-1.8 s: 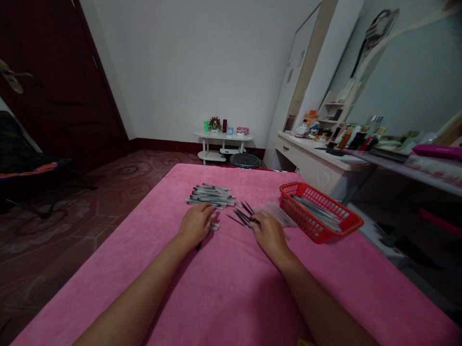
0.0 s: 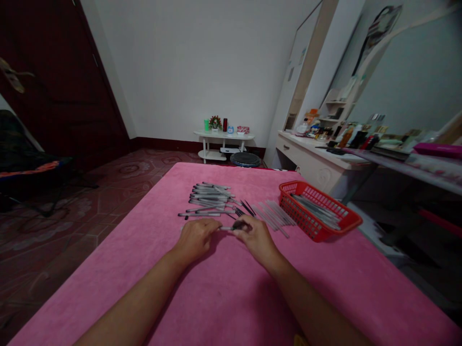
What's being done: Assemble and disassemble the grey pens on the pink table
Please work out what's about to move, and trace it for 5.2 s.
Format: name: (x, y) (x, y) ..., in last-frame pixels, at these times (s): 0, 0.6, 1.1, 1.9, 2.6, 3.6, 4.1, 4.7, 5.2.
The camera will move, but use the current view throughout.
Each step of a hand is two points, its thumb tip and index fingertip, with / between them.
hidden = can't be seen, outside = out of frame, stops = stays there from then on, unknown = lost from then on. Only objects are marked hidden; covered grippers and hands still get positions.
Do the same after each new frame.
grey pen: (224, 229) (224, 230) (224, 231) (228, 233) (227, 233) (197, 213) (210, 219) (213, 219) (216, 228)
left hand: (213, 232)/(220, 231) (212, 233)/(220, 231) (212, 234)/(220, 232) (215, 237)/(221, 239) (216, 235)/(219, 237) (197, 204)/(194, 205) (204, 207)/(202, 208) (211, 210)/(205, 211) (213, 215)/(208, 209)
right hand: (234, 231)/(233, 231) (233, 233)/(233, 234) (233, 232)/(232, 238) (241, 232)/(236, 234) (239, 234)/(236, 234) (227, 278)/(224, 276) (230, 231)/(228, 239) (229, 231)/(230, 241) (222, 230)/(221, 251)

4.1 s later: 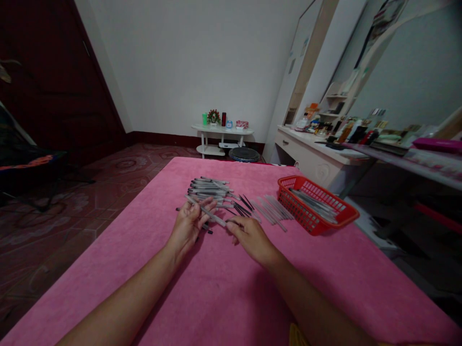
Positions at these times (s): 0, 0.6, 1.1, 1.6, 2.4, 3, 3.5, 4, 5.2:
grey pen: (208, 213) (211, 213) (214, 222) (189, 201) (213, 216) (219, 218) (218, 222) hidden hidden
left hand: (202, 202)/(200, 202) (209, 204)/(203, 205) (211, 209)/(206, 203) (196, 198)/(190, 199) (208, 205)/(204, 205) (223, 221)/(227, 217) (215, 224)/(223, 221) (206, 213)/(208, 205) (224, 231)/(235, 229)
right hand: (228, 225)/(226, 232) (227, 225)/(228, 235) (220, 223)/(219, 244) (227, 233)/(230, 239) unknown

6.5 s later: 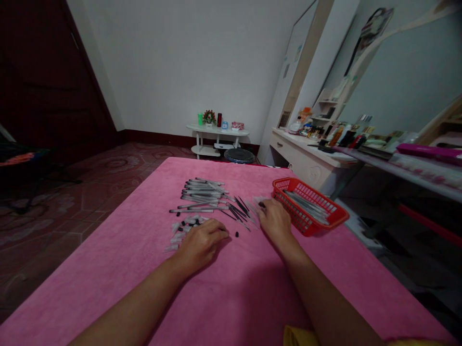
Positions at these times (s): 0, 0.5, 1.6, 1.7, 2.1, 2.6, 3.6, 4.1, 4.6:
grey pen with black end: (195, 209) (195, 209) (195, 209) (195, 209) (195, 209) hidden hidden (213, 217) (217, 229)
left hand: (226, 239)/(232, 237) (226, 239)/(231, 238) (221, 239)/(231, 240) (221, 239)/(232, 241) (223, 239)/(230, 240) (194, 212)/(199, 211) (192, 212)/(196, 212) (201, 216)/(209, 213) (214, 232)/(217, 226)
right hand: (260, 211)/(260, 207) (255, 209)/(250, 206) (231, 215)/(245, 206) (231, 214)/(243, 208) (245, 215)/(244, 214) (243, 216)/(250, 213) (236, 236)/(234, 233) (224, 219)/(222, 222) (221, 228)/(223, 240)

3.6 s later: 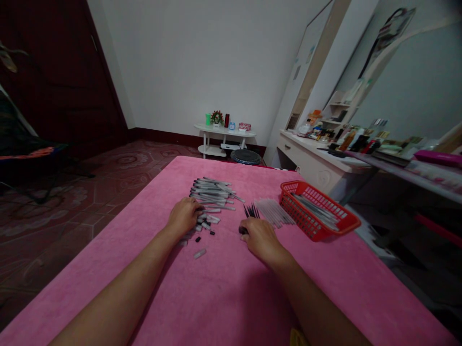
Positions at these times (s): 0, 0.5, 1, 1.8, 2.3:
grey pen with black end: hidden (222, 216) (225, 228) (223, 228) (207, 206)
left hand: (201, 211)/(204, 210) (210, 215)/(218, 212) (223, 231)/(226, 225) (221, 230)/(220, 231) (207, 208)/(206, 214)
right hand: (244, 237)/(241, 234) (233, 219)/(231, 222) (231, 228)/(232, 239) (230, 224)/(229, 239) (239, 222)/(237, 227)

